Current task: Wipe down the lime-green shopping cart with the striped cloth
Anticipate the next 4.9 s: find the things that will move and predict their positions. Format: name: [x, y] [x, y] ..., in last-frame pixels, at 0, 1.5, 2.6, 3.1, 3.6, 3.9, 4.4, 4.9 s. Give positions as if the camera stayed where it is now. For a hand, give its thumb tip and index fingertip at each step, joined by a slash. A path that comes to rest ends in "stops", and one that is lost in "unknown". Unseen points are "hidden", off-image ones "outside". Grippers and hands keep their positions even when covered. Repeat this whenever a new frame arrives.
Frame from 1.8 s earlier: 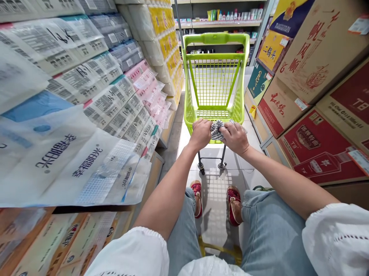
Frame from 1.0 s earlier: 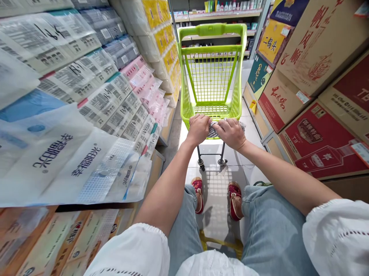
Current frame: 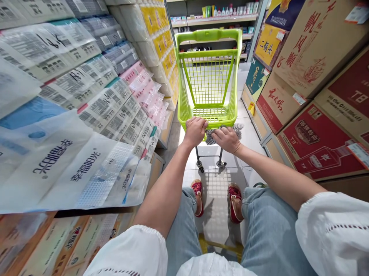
gray-and-white striped cloth: [220, 135] [216, 127] [226, 140] [215, 119] [222, 123] [225, 117] [209, 124] [217, 118]
left hand: [207, 123]/[207, 127] [205, 123]/[206, 128] [205, 121]/[204, 127] [207, 124]/[207, 127] [210, 123]/[207, 131] [208, 123]/[205, 132] [201, 128]/[201, 132] [203, 126]/[200, 134]
right hand: [215, 138]/[213, 136] [217, 129]/[212, 125] [220, 143]/[216, 142] [215, 128]/[214, 119] [219, 120]/[218, 116] [227, 111]/[224, 107] [210, 129]/[208, 123] [215, 117]/[213, 113]

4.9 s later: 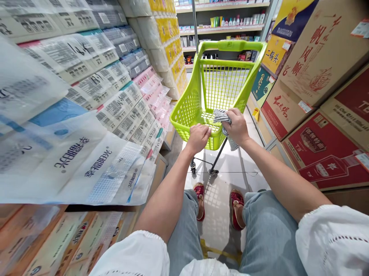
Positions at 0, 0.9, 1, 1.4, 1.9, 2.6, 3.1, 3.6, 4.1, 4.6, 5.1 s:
lime-green shopping cart: [215, 98] [216, 97] [217, 98] [219, 100] [224, 100] [225, 98] stops
gray-and-white striped cloth: [225, 123] [218, 123] [218, 122] [211, 139] [206, 138] [208, 131] [206, 133] [212, 139] [208, 131] [204, 116] [214, 109]
left hand: [211, 129]/[207, 137] [206, 129]/[201, 136] [205, 128]/[200, 135] [201, 128]/[199, 136] [199, 127]/[194, 135] [197, 124]/[190, 133] [194, 125]/[188, 133] [192, 124]/[185, 133] [191, 124]/[184, 132] [194, 123]/[194, 129] [194, 121]/[194, 128]
right hand: [222, 121]/[221, 117] [216, 125]/[215, 118] [219, 123]/[218, 116] [213, 142]/[208, 138] [206, 140]/[201, 138] [208, 133]/[202, 129] [206, 135]/[200, 132] [204, 143]/[200, 141] [205, 132]/[200, 129] [205, 121]/[202, 114] [210, 111]/[214, 110]

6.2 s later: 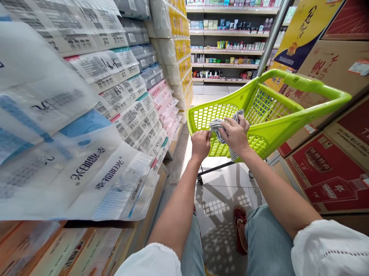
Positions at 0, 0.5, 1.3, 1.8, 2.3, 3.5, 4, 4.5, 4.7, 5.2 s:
lime-green shopping cart: [249, 117] [249, 118] [249, 119] [249, 119] [250, 120] [255, 120] stops
gray-and-white striped cloth: [224, 130] [227, 124] [229, 127] [217, 135] [242, 132] [222, 134] [230, 131] [248, 129] [243, 135] [232, 139]
left hand: [210, 134]/[211, 136] [211, 134]/[212, 136] [210, 134]/[212, 136] [210, 134]/[212, 135] [210, 134]/[213, 135] [211, 134]/[213, 134] [212, 134]/[214, 133] [210, 139]/[213, 131] [215, 147]/[216, 141] [215, 146]/[217, 142]
right hand: [222, 130]/[221, 124] [228, 126]/[232, 106] [229, 122]/[232, 111] [214, 141]/[212, 129] [240, 131]/[239, 126] [224, 135]/[218, 130] [232, 134]/[227, 129] [248, 137]/[243, 130] [243, 145]/[238, 137] [233, 150]/[227, 142]

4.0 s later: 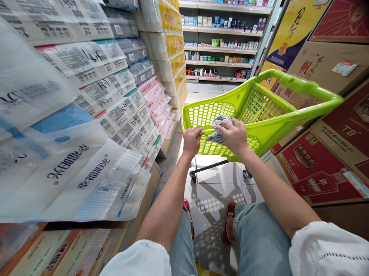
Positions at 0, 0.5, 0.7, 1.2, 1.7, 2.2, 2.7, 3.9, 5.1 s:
lime-green shopping cart: [244, 117] [246, 119] [246, 119] [246, 119] [242, 118] [241, 118] [239, 117] [237, 117] [233, 115]
gray-and-white striped cloth: [220, 129] [238, 126] [233, 132] [222, 136] [212, 149] [215, 135] [212, 144] [210, 144] [222, 135]
left hand: [203, 131]/[205, 131] [201, 136]/[203, 129] [206, 145]/[207, 139] [206, 144]/[208, 139] [204, 141]/[207, 140] [205, 141]/[207, 142] [204, 140]/[207, 140] [199, 140]/[201, 140] [211, 138]/[211, 137]
right hand: [222, 131]/[217, 127] [238, 135]/[233, 127] [233, 142]/[228, 135] [223, 147]/[218, 139] [211, 153]/[209, 152] [215, 140]/[213, 133] [212, 149]/[209, 147] [211, 149]/[209, 146] [224, 142]/[223, 135]

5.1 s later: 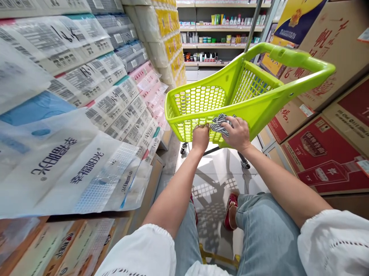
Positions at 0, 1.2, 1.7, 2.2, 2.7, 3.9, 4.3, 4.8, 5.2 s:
lime-green shopping cart: [233, 101] [231, 103] [230, 103] [231, 104] [230, 102] [230, 102] [229, 103] [225, 104] [223, 104]
gray-and-white striped cloth: [221, 124] [214, 123] [213, 141] [214, 132] [214, 134] [218, 126] [211, 142] [220, 130] [223, 128]
left hand: [209, 128]/[209, 126] [205, 132]/[204, 135] [206, 131]/[205, 135] [206, 133]/[205, 136] [207, 132]/[206, 134] [206, 132]/[205, 136] [205, 133]/[203, 137] [200, 136]/[201, 137] [206, 136]/[208, 130]
right hand: [224, 132]/[222, 124] [215, 128]/[214, 119] [213, 145]/[210, 142] [214, 137]/[211, 131] [215, 136]/[213, 131] [218, 132]/[216, 125] [213, 146]/[211, 144] [220, 136]/[219, 126] [221, 134]/[220, 125]

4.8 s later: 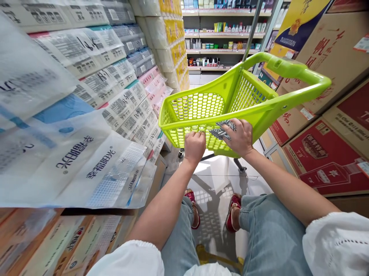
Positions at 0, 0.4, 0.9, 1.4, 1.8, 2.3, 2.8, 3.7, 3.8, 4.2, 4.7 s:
gray-and-white striped cloth: [224, 130] [227, 128] [221, 142] [224, 121] [220, 139] [216, 115] [247, 107] [218, 116] [215, 116] [253, 105] [217, 115]
left hand: [205, 136]/[206, 137] [210, 136]/[212, 131] [213, 132]/[212, 134] [214, 133]/[212, 134] [213, 134]/[212, 135] [210, 119]/[210, 120] [212, 118]/[212, 122] [212, 119]/[213, 122] [212, 121]/[212, 122] [212, 118]/[212, 122] [209, 118]/[210, 122]
right hand: [224, 136]/[223, 127] [225, 135]/[224, 126] [217, 147]/[214, 145] [224, 126]/[223, 118] [220, 143]/[217, 137] [215, 122]/[212, 111] [241, 113]/[245, 102] [220, 120]/[221, 110] [215, 123]/[214, 113] [253, 110]/[254, 99] [221, 120]/[219, 110]

